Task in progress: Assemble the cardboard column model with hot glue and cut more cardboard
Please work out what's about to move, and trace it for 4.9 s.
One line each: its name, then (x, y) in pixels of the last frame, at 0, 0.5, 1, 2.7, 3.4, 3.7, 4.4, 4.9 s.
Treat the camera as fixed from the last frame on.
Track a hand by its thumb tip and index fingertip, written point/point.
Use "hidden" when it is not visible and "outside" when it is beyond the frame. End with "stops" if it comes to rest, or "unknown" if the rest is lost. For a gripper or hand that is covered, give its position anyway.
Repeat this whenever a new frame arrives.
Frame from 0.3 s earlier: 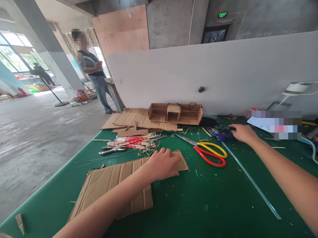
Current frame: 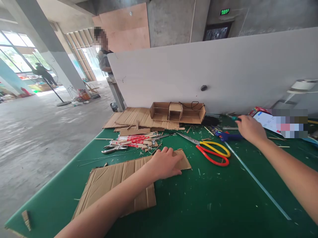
red and yellow scissors: (208, 148) (208, 148) (206, 146) hidden (220, 176) (220, 175) (217, 177) (215, 173)
large L-shaped cardboard sheet: (122, 181) (127, 190) (127, 190) (134, 185) (134, 190) (132, 190) (132, 192) (134, 195)
teal-handled pliers: (234, 118) (201, 139) (138, 134) hidden (130, 139) stops
left hand: (180, 174)/(181, 157) (199, 173)/(189, 131) (131, 144)/(139, 128) (163, 141)/(152, 134) (168, 145)/(158, 135) (168, 147)/(157, 136) (168, 149)/(157, 139) (171, 153)/(162, 141)
right hand: (238, 121)/(237, 119) (199, 145)/(195, 146) (207, 154)/(208, 145) unknown

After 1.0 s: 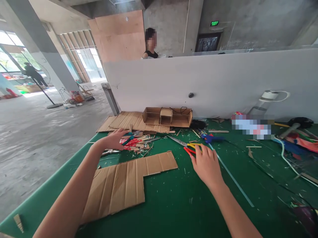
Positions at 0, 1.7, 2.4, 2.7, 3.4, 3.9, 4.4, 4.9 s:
red and yellow scissors: (189, 147) hidden (192, 171) (193, 171) (191, 172) (190, 169) (195, 174) (195, 175)
teal-handled pliers: (130, 138) hidden (120, 143) stops
left hand: (123, 148)/(131, 133) (151, 144)/(142, 138) (155, 147)/(147, 138) (155, 149)/(147, 140) (155, 151)/(147, 142) (158, 155)/(151, 144) (158, 154)/(151, 143) (162, 161)/(156, 148)

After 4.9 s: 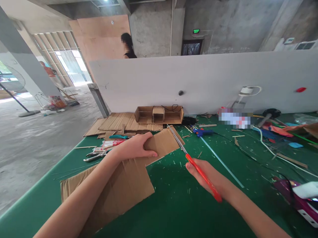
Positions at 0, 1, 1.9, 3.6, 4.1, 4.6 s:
red and yellow scissors: (192, 162) (204, 161) (202, 164) (205, 149) (192, 164) (203, 172)
large L-shaped cardboard sheet: (122, 185) (127, 189) (118, 170) (112, 186) (112, 186) (124, 190)
left hand: (159, 155)/(151, 144) (163, 164)/(156, 153) (154, 159)/(151, 148) unknown
right hand: (183, 165)/(198, 174) (198, 156)/(198, 174) (196, 172)/(206, 171) (195, 151)/(203, 163) (186, 166)/(197, 170) (198, 180)/(210, 187)

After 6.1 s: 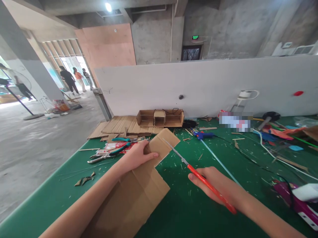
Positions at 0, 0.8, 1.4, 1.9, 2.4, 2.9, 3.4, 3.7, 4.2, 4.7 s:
red and yellow scissors: (195, 172) (197, 173) (195, 173) (191, 170) (189, 170) (191, 171) (197, 166) (196, 153) (200, 153) (200, 153)
large L-shaped cardboard sheet: (134, 192) (135, 189) (137, 190) (133, 190) (134, 192) (135, 194) (120, 192) (111, 185) stops
small cardboard rectangle: hidden hidden hidden hidden hidden (177, 142) (171, 149) (175, 148) (175, 162) (171, 162)
left hand: (159, 154)/(148, 152) (159, 148)/(148, 148) (162, 151)/(151, 148) (162, 153)/(152, 149) (164, 154)/(153, 150) (164, 157)/(153, 154) (153, 165)/(147, 158) (174, 156)/(173, 147) (171, 159)/(171, 155) (148, 149)/(148, 151)
right hand: (188, 174)/(206, 184) (193, 179)/(199, 187) (190, 176)/(203, 187) (187, 176)/(200, 185) (186, 174)/(198, 184) (183, 173)/(200, 184) (193, 172)/(206, 180) (200, 156)/(204, 161) (189, 165)/(188, 157) (190, 160)/(189, 155)

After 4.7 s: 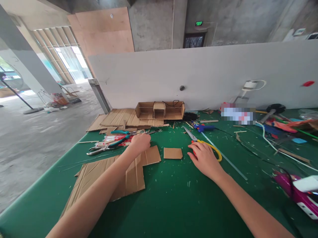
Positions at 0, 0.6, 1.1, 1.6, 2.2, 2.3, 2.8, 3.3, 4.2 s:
left hand: (146, 142)/(147, 143) (168, 141)/(172, 145) (168, 141)/(171, 145) (170, 140)/(170, 147) stops
right hand: (189, 152)/(188, 147) (170, 144)/(164, 140) (170, 146)/(165, 141) (170, 145)/(166, 143) (170, 146)/(167, 143) (170, 146)/(167, 143) (170, 146)/(168, 143) (169, 146)/(168, 144) (168, 148)/(168, 147)

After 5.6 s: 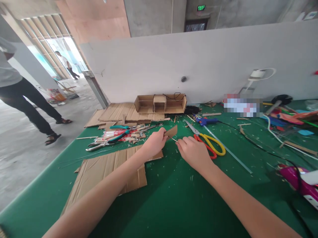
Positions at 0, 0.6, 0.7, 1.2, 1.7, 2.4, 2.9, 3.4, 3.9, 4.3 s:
small cardboard rectangle: (171, 132) (173, 129) (173, 128) (173, 130) (173, 130) (176, 129) (181, 127) (181, 131) (176, 133) (175, 135)
left hand: (165, 136)/(166, 135) (167, 135)/(167, 136) (167, 135)/(168, 135) (167, 137)/(169, 136) (168, 137)/(170, 136) (170, 138)/(174, 139) (177, 139)/(170, 125) (180, 144)/(178, 129) (174, 147)/(179, 134) (173, 149)/(177, 136)
right hand: (178, 143)/(180, 148) (179, 139)/(176, 146) (179, 139)/(176, 146) (177, 143)/(179, 148) (177, 141)/(179, 147) (176, 136)/(177, 144) (179, 136)/(174, 139) (178, 140)/(175, 135) (176, 142)/(176, 144) (176, 143)/(179, 148)

